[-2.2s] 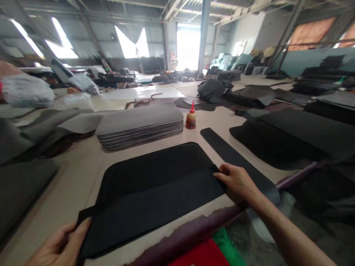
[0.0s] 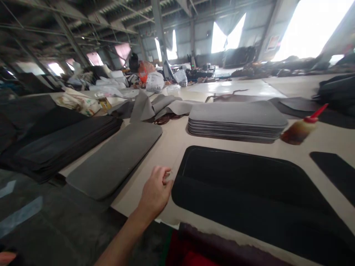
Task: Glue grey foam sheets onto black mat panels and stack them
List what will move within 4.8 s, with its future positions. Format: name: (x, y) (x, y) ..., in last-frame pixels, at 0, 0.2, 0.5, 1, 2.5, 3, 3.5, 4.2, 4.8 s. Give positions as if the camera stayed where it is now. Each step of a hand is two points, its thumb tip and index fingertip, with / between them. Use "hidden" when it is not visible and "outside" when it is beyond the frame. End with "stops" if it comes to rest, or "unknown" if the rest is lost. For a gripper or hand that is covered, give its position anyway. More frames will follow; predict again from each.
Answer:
glue bottle with red nozzle: (300, 130) (300, 130) (300, 130) (300, 130) hidden hidden (248, 184) (203, 195) (191, 191)
left hand: (170, 180)/(172, 173) (216, 209)/(213, 186) (247, 258)/(239, 200) (197, 225)/(199, 189) unknown

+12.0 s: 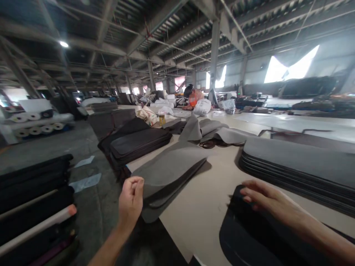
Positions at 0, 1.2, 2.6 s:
grey foam sheet: (169, 166) (206, 204) outside
right hand: (244, 192)/(244, 185) (274, 178)/(269, 181) outside

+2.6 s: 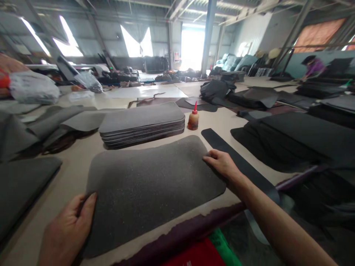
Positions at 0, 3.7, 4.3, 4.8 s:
left hand: (94, 196)/(93, 198) (98, 199)/(112, 189) (136, 183)/(135, 172) (157, 169)/(153, 157)

